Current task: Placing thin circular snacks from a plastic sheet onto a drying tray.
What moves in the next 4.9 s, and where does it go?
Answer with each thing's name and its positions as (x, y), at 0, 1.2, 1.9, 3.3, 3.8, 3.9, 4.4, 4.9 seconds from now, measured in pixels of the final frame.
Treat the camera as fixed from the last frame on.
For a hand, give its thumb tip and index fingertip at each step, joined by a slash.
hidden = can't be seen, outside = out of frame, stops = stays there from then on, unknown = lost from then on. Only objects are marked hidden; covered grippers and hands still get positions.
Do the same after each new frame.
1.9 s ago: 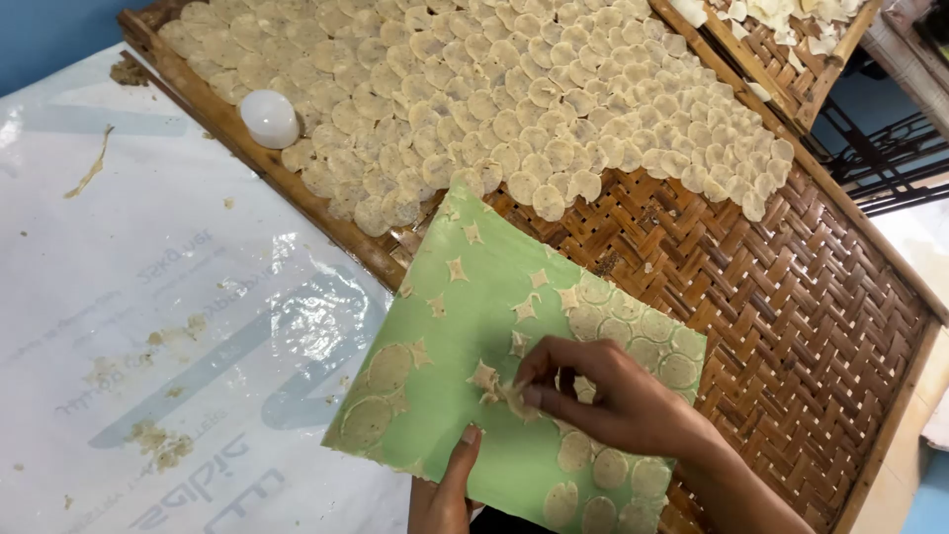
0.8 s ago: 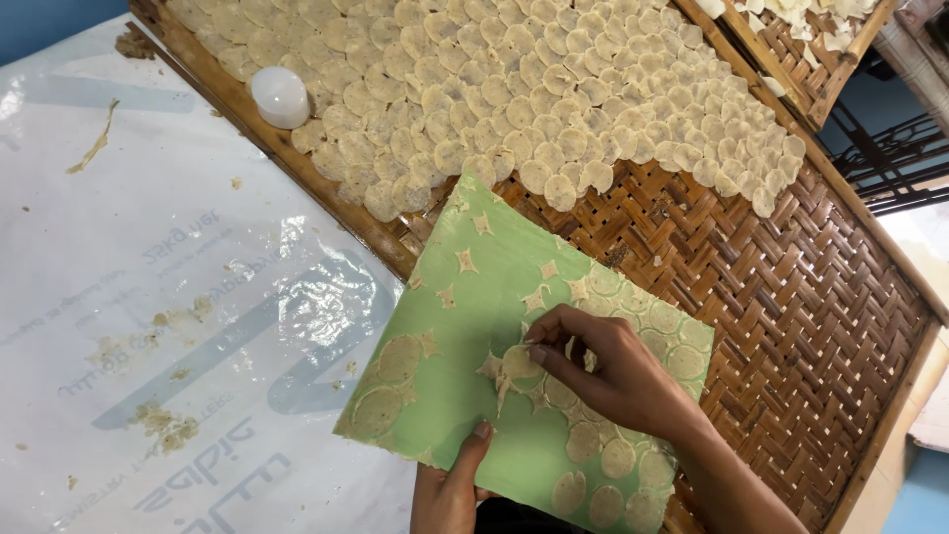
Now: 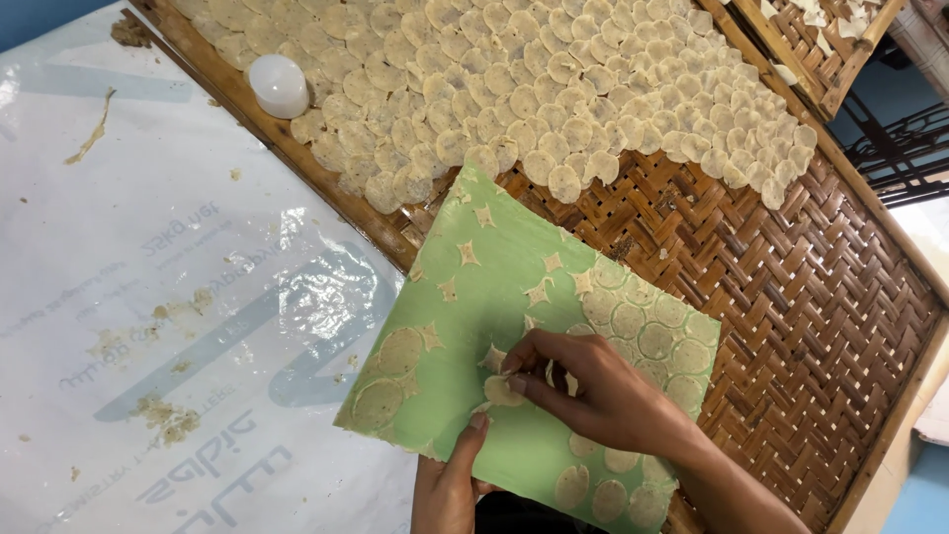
green plastic sheet: (525, 356) (521, 345) (527, 334) (531, 330) (514, 330) (515, 330) (518, 325) (524, 327)
thin round beige snack: (503, 390) (647, 163) hidden hidden hidden hidden hidden hidden
thin round beige snack: (399, 350) (399, 343) (406, 292) (450, 301) (630, 205) (643, 196) (661, 162) (661, 162)
thin round beige snack: (377, 403) (376, 391) (379, 334) (388, 340) (372, 343) (373, 344) (378, 335) (387, 340)
thin round beige snack: (571, 487) hidden hidden hidden hidden hidden (545, 445) (549, 445)
thin round beige snack: (621, 457) (610, 454) hidden hidden (595, 436) stops
left hand: (478, 427)/(487, 408) (484, 426)/(472, 381) (489, 438)/(483, 407) (484, 424)/(486, 408) (477, 422)/(477, 398) stops
right hand: (521, 385)/(516, 379) (640, 163)/(644, 155) (461, 291)/(453, 258) (470, 304)/(462, 291) (637, 210)/(639, 201) (653, 193)/(653, 184) (663, 159)/(686, 133) (667, 171)/(677, 144)

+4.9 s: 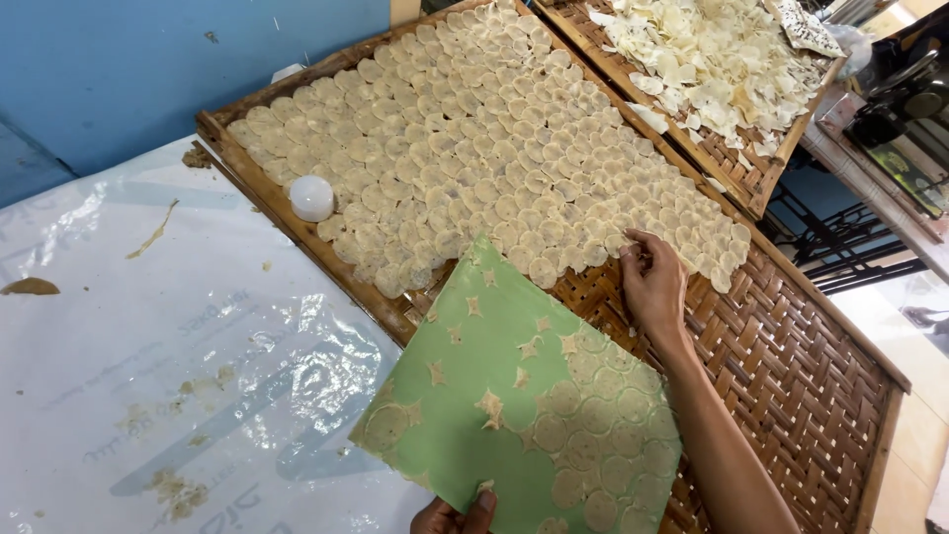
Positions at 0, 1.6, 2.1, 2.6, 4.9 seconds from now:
thin round beige snack: (385, 426) hidden hidden (391, 430) (624, 260)
right hand: (623, 255)/(628, 234) (630, 242)/(628, 238) (618, 243)/(619, 240) (621, 254)/(627, 229) (635, 256)/(638, 254)

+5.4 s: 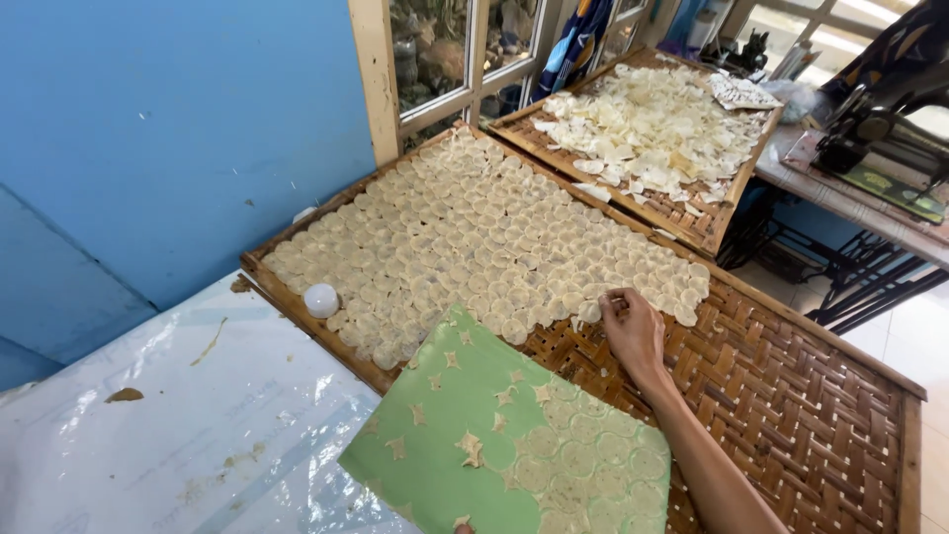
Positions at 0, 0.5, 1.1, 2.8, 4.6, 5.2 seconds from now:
green plastic sheet: hidden (482, 409) (488, 397) (484, 436) hidden hidden
thin round beige snack: hidden (526, 516) (550, 480) (595, 308) (597, 294) hidden
thin round beige snack: hidden (576, 530) (586, 479) (587, 506) (564, 436) (609, 310)
thin round beige snack: hidden (582, 488) (584, 443) (578, 466) hidden hidden
right hand: (604, 302)/(606, 300) (669, 356)/(662, 351) (605, 478)/(608, 449) (607, 307)/(610, 303) (577, 457)/(581, 454) (620, 316)/(622, 310)

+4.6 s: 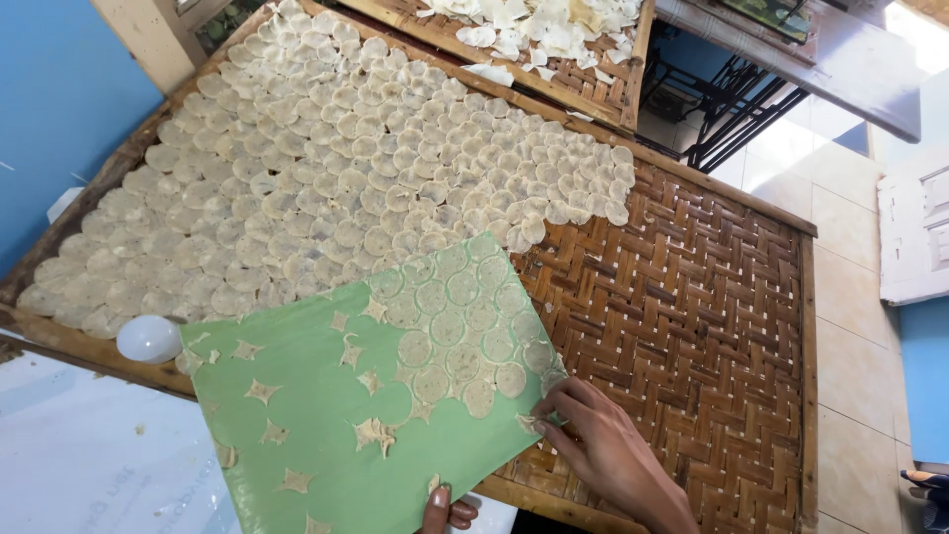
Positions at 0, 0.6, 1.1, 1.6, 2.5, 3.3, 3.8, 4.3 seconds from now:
thin round beige snack: (531, 424) (544, 245) (545, 236) stops
thin round beige snack: hidden hidden (501, 357) (492, 360) (493, 370) (567, 245) (565, 237) (565, 237)
right hand: (543, 430)/(545, 421) (551, 241)/(551, 233) (564, 241)/(571, 219) (508, 378)/(508, 353) (509, 371)/(510, 362) (576, 242)/(576, 238) (572, 251)/(579, 229) (553, 372)/(552, 351)

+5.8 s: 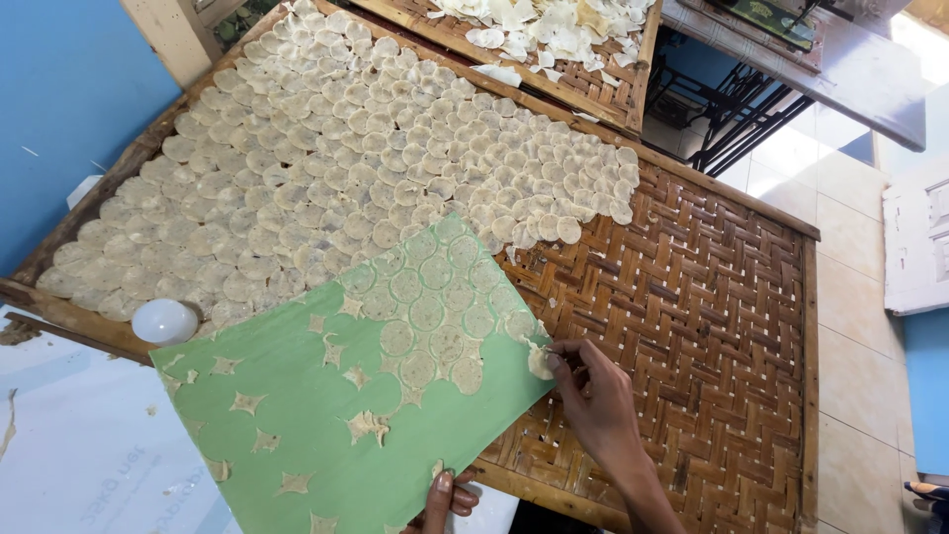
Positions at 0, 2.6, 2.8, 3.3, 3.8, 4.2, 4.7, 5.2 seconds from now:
thin round beige snack: (540, 362) (594, 241) stops
right hand: (552, 365)/(550, 353) (585, 250)/(589, 238) (544, 312)/(539, 297) (532, 343)/(535, 333) (533, 345)/(532, 317) (528, 345)/(535, 338) (527, 350)/(531, 344) (524, 348)/(529, 343)

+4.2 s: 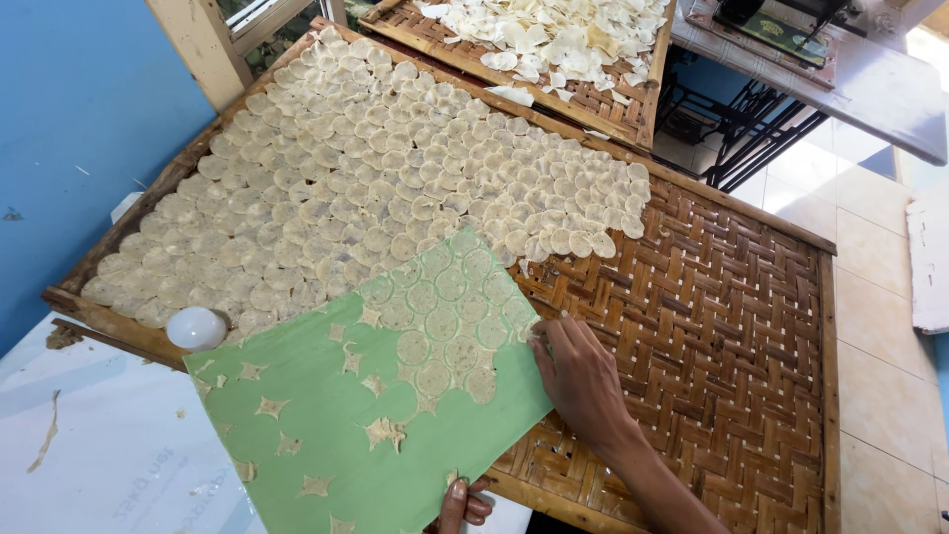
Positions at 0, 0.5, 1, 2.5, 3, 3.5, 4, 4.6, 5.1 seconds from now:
thin round beige snack: (531, 334) (533, 335) (532, 337) (608, 244) stops
thin round beige snack: (513, 310) (513, 311) (513, 311) hidden hidden (525, 324) (533, 323) (534, 323) (566, 304)
right hand: (534, 344)/(541, 338) (533, 349)/(537, 344) (530, 347)/(535, 342) (618, 238)/(621, 235) (619, 220)/(620, 210) (550, 317)/(547, 300) (542, 329)/(546, 318) (543, 330)/(545, 322) (576, 303)/(573, 300)

